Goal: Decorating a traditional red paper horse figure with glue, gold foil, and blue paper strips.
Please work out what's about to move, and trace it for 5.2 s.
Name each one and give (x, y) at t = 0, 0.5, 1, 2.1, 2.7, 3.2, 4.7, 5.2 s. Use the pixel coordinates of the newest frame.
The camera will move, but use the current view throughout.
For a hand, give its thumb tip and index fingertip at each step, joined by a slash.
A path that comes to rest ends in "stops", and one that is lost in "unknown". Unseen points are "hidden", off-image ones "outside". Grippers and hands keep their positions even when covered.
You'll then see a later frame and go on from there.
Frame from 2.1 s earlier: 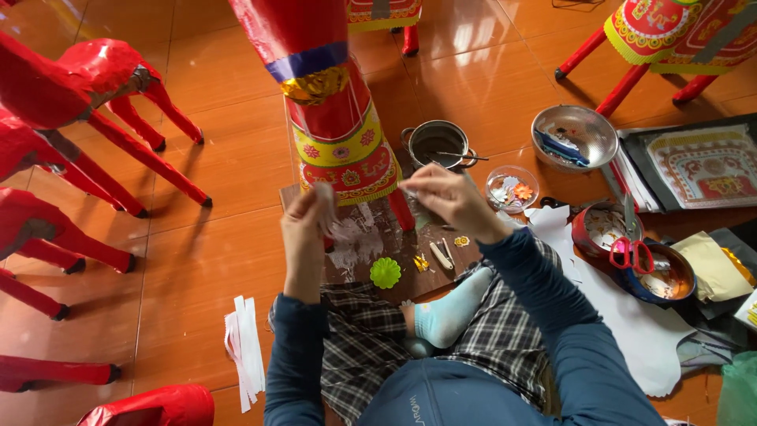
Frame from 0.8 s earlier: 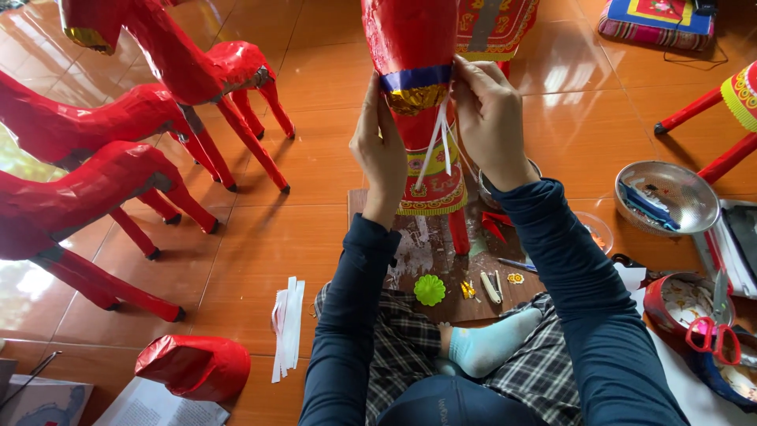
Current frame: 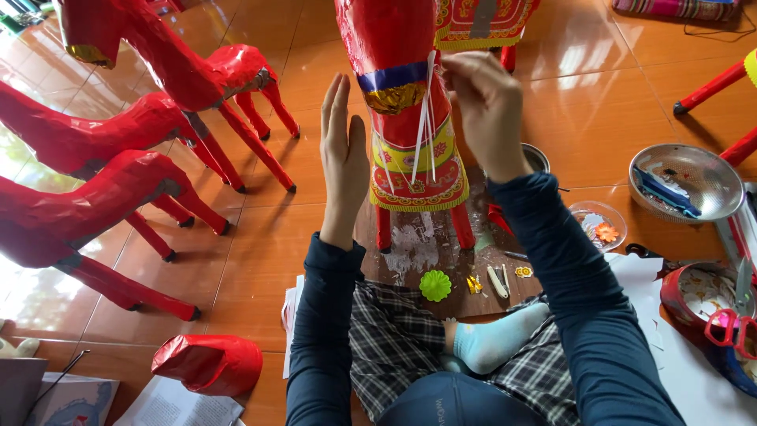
white paper tassel: (426, 118) (430, 131) (436, 130) (403, 104) stops
small gold paper flower: (523, 272) (523, 272) (523, 272) (523, 272) (523, 272) hidden (439, 289) (446, 294)
left hand: (358, 124)/(347, 80) (357, 120)/(349, 78) (356, 119)/(352, 76) (395, 182)/(367, 155) (439, 274)/(442, 268) (442, 275)/(445, 272) (441, 283)/(441, 285) (443, 282)/(442, 282)
right hand: (448, 76)/(439, 64) (436, 95)/(422, 70) (438, 86)/(425, 65) (430, 156)/(437, 145) (521, 240)/(521, 240) (504, 249)/(506, 246) (438, 285)/(440, 280) (448, 285)/(446, 282)

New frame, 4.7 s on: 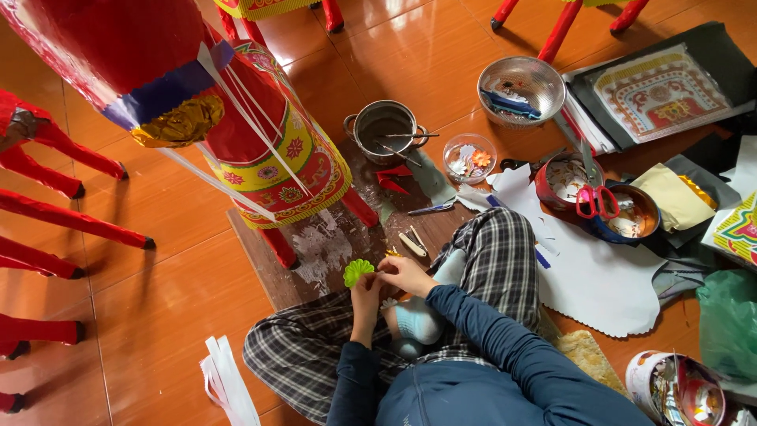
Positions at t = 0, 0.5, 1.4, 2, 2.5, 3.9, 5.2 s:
small gold paper flower: (377, 273) (386, 276) (385, 161) (364, 159) (377, 166) (370, 249) (343, 182)
small gold paper flower: (377, 273) (381, 272) (384, 276) (385, 280) (382, 272) (362, 255) (142, 258)
left hand: (379, 273)/(379, 273) (381, 271)/(379, 271) (381, 272)/(382, 271) (383, 277)/(383, 276) (381, 272)/(381, 268) (365, 258)/(362, 249) (149, 261)/(130, 252)
right hand: (378, 277)/(377, 271) (387, 272)/(384, 271) (379, 154)/(374, 150) (361, 150)/(356, 151) (375, 160)/(369, 158) (370, 259)/(358, 256) (342, 186)/(331, 183)

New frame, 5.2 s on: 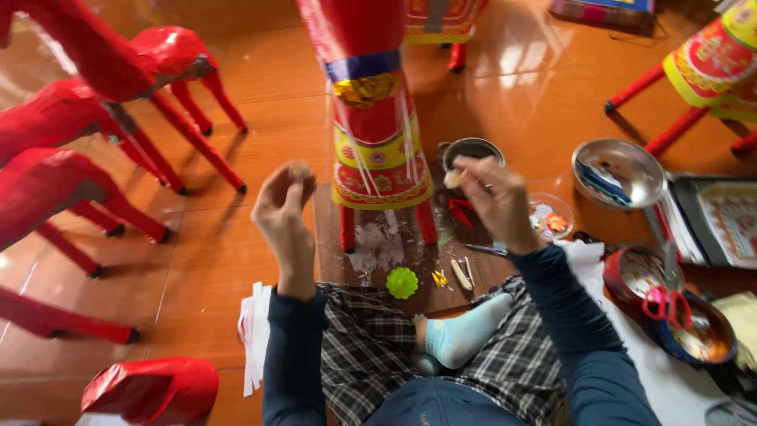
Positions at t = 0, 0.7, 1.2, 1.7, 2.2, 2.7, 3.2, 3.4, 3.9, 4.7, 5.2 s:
small gold paper flower: (453, 179) (396, 58) (397, 56) (388, 64) (391, 48) stops
left hand: (301, 177)/(292, 165) (318, 80)/(304, 58) (323, 95)/(309, 64) (336, 111)/(311, 68) (272, 132)/(275, 92) (425, 292)/(432, 289) (451, 314)/(456, 311) (451, 314)/(456, 312) (450, 317)/(452, 316) stops
right hand: (460, 176)/(454, 169) (395, 59)/(393, 46) (399, 59)/(397, 49) (386, 64)/(385, 49) (430, 114)/(435, 84) (491, 260)/(492, 259) (512, 250)/(512, 248) (572, 271)/(571, 269) (693, 353)/(695, 349) (710, 350)/(708, 345) (694, 360)/(693, 358)

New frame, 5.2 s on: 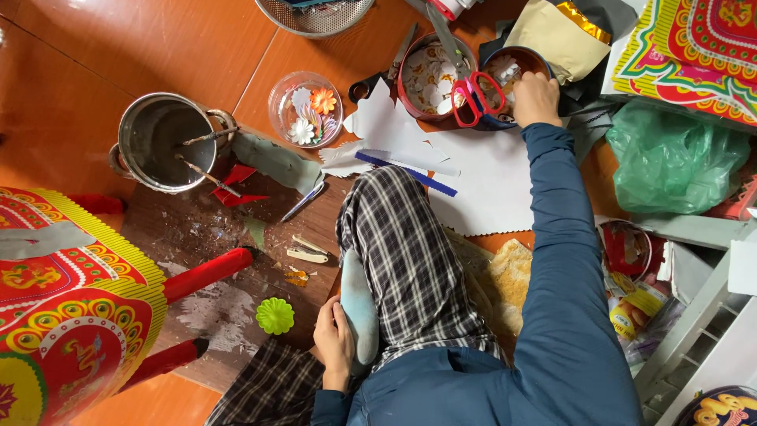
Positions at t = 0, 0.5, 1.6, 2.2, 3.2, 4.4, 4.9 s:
paper eye cutout: hidden hidden hidden (277, 313) outside outside outside
paper eye cutout: hidden hidden hidden (264, 346) outside hidden hidden
left hand: (338, 307)/(339, 298) (337, 307)/(337, 299) (338, 297)/(326, 281) (264, 355)/(258, 344) outside unknown
right hand: (522, 96)/(521, 93) (513, 92)/(521, 92) (370, 237)/(370, 235) (275, 354)/(268, 355) outside unknown

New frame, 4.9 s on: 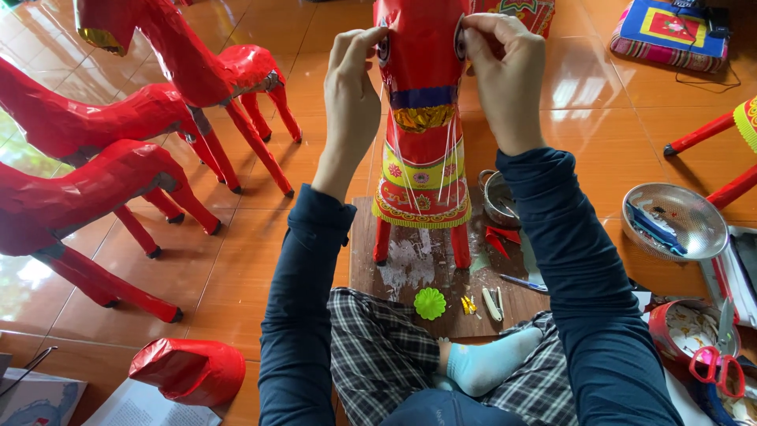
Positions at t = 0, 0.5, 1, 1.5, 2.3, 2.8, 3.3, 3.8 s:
paper eye cutout: (383, 43) (384, 47) hidden hidden hidden hidden hidden (403, 54)
left hand: (367, 68)/(385, 31) (373, 81)/(386, 41) (392, 234)/(397, 225) (534, 364)/(537, 366) (539, 355)/(542, 353) (520, 363)/(522, 359) (528, 368)/(529, 349) (463, 321)/(463, 310)
right hand: (464, 34)/(460, 20) (474, 53)/(459, 40) (529, 257)/(532, 254) (657, 373)/(657, 370) (591, 287)/(591, 283) (577, 288)/(575, 286) (561, 307)/(560, 304) (486, 316)/(482, 291)

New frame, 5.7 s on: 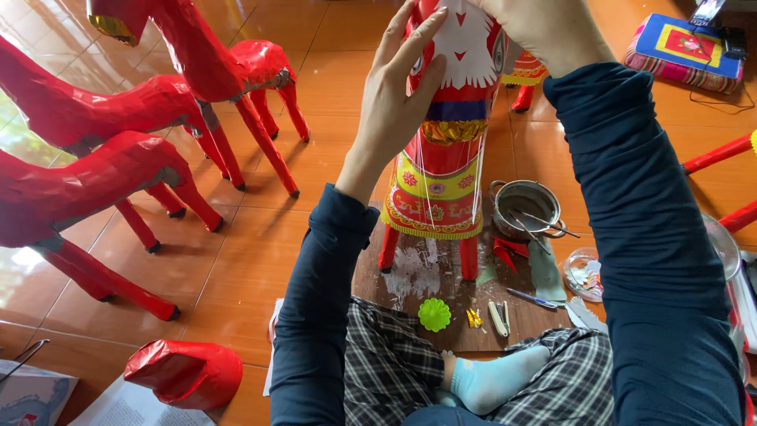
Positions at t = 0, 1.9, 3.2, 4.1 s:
white jagged paper forelock: (464, 45) (433, 59) (434, 62) hidden
left hand: (441, 61)/(443, 17) (412, 92)/(423, 46) (406, 132)/(411, 84) (383, 315)/(381, 316)
right hand: outside (446, 53)/(415, 7) (527, 153)/(505, 92) (511, 310)/(509, 306)

